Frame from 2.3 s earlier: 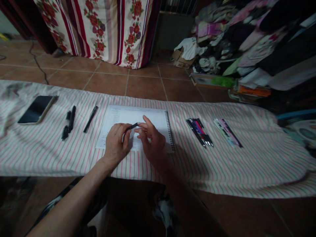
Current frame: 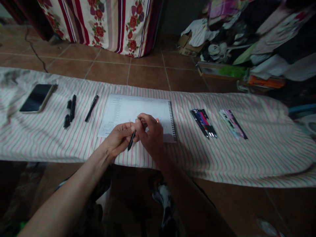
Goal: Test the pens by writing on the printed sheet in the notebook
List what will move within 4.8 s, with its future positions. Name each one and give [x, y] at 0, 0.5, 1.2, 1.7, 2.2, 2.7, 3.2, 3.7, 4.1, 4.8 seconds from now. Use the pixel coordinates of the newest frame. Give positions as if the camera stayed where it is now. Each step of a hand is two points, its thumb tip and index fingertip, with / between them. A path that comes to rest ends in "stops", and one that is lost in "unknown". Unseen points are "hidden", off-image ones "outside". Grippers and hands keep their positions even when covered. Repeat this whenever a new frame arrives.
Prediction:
black pen body: [132, 138] [134, 135] [134, 132] [130, 131] [131, 131] [131, 130] [131, 130] [133, 130] [134, 133] [135, 133]
copper pen barrel: [157, 120] [157, 120] [157, 120] [157, 120] [157, 122] [158, 114] [153, 114] [153, 115] [155, 116] [152, 120]
left hand: [140, 128]/[137, 132] [140, 127]/[139, 130] [139, 126]/[138, 127] [135, 126]/[133, 126] [136, 127]/[134, 127] [136, 125]/[134, 125] [137, 126]/[134, 126] [138, 126]/[135, 127] [140, 130]/[139, 130] [141, 131]/[139, 131]
right hand: [138, 120]/[136, 120] [139, 120]/[137, 118] [143, 117]/[139, 113] [166, 112]/[164, 111] [155, 123]/[158, 125] [158, 114]/[154, 116] [157, 114]/[152, 115] [157, 114]/[152, 114] [158, 113]/[154, 114] [155, 115]/[151, 117]

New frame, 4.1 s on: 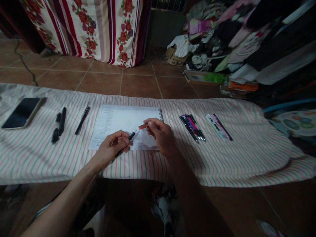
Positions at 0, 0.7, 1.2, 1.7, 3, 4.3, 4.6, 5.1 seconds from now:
copper pen barrel: [143, 126] [141, 130] [139, 132] [139, 131] [139, 132] [139, 129] stops
right hand: [148, 122]/[144, 123] [145, 124]/[142, 126] [140, 129]/[138, 126] [139, 128]/[139, 124] [138, 129]/[138, 128] [137, 124]/[137, 121] [137, 125]/[138, 124] [135, 126]/[136, 127]

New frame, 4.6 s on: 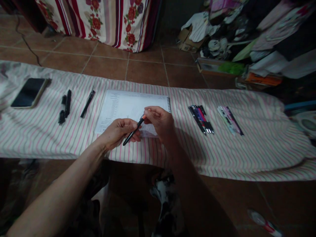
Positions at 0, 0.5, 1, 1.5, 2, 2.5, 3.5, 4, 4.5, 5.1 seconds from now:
black pen body: [133, 132] [132, 133] [133, 134] [132, 136] [134, 138] [133, 136] [135, 137] [133, 140] [132, 136] [125, 128]
copper pen barrel: [146, 115] [145, 116] [146, 116] [144, 116] [145, 117] [143, 117] [144, 118] [143, 121] [144, 127] [139, 136]
left hand: [140, 126]/[138, 130] [140, 126]/[136, 131] [141, 126]/[137, 131] [139, 129]/[136, 132] [142, 131]/[143, 132] [144, 131]/[138, 134] [144, 131]/[140, 133] [143, 134]/[137, 136] [137, 136]/[131, 139] [131, 130]/[129, 132]
right hand: [144, 111]/[145, 110] [142, 112]/[143, 113] [145, 111]/[144, 113] [142, 113]/[141, 114] [144, 114]/[144, 114] [141, 114]/[141, 114] [139, 115]/[141, 112] [143, 116]/[140, 116] [141, 122]/[142, 126] [137, 131]/[137, 143]

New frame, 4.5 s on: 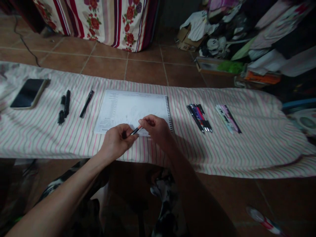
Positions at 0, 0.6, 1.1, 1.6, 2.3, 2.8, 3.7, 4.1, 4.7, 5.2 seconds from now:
black pen body: [130, 135] [124, 127] [124, 127] [127, 129] [125, 127] [127, 131] [129, 129] [130, 128] [134, 126] [136, 127]
copper pen barrel: [142, 126] [138, 135] [141, 131] hidden hidden hidden hidden hidden [147, 127] [147, 129]
left hand: [136, 135]/[130, 138] [129, 129]/[127, 131] [133, 130]/[130, 132] [136, 136]/[133, 138] [133, 131]/[132, 133] [136, 139]/[135, 140] [138, 132]/[137, 133] [137, 131]/[136, 133] [135, 126]/[135, 129] [136, 129]/[138, 129]
right hand: [139, 121]/[141, 125] [136, 130]/[135, 142] [138, 129]/[141, 140] [139, 132]/[141, 145] [139, 134]/[138, 133] [140, 134]/[140, 144] [142, 134]/[139, 134] [141, 133]/[140, 132] [145, 127]/[144, 128] [145, 126]/[145, 132]

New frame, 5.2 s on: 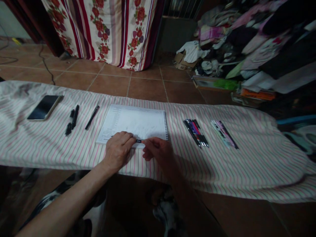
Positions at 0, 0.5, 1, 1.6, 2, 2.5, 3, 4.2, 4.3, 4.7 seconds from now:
black pen body: [135, 140] [135, 140] [136, 138] [139, 139] [138, 139] [144, 135] [139, 133] [158, 131] [158, 131] [150, 122]
copper pen barrel: [145, 142] [147, 138] [148, 136] [149, 137] [148, 139] hidden hidden [173, 121] [170, 122] [168, 123]
left hand: [135, 141]/[136, 141] [136, 141]/[137, 141] [137, 139]/[137, 141] [139, 141]/[141, 141] [137, 140]/[138, 141] [143, 136]/[142, 139] [146, 134]/[147, 136] [141, 149]/[145, 145] [139, 150]/[143, 147] [132, 143]/[134, 138]
right hand: [143, 139]/[143, 145] [145, 138]/[146, 131] [147, 135]/[146, 134] [148, 135]/[146, 137] [147, 133]/[145, 141] [150, 131]/[149, 135] [155, 130]/[154, 133] [165, 121]/[161, 125] [163, 122]/[159, 126] [150, 118]/[148, 119]

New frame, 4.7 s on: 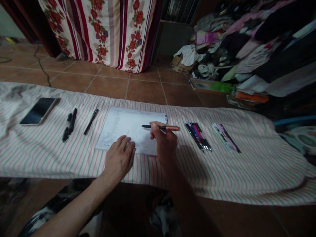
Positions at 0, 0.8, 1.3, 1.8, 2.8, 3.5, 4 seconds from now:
black pen body: [153, 127] [135, 123] [139, 123] [145, 122] [221, 136] [208, 139] [205, 139]
copper pen barrel: [172, 128] [147, 126] [150, 130] [157, 129] [240, 124] [204, 127] [201, 128]
right hand: [153, 123]/[150, 124] [131, 121]/[130, 123] [135, 121]/[135, 120] [142, 122]/[142, 119] [217, 136]/[228, 133] [209, 140]/[210, 139] [208, 140]/[208, 139]

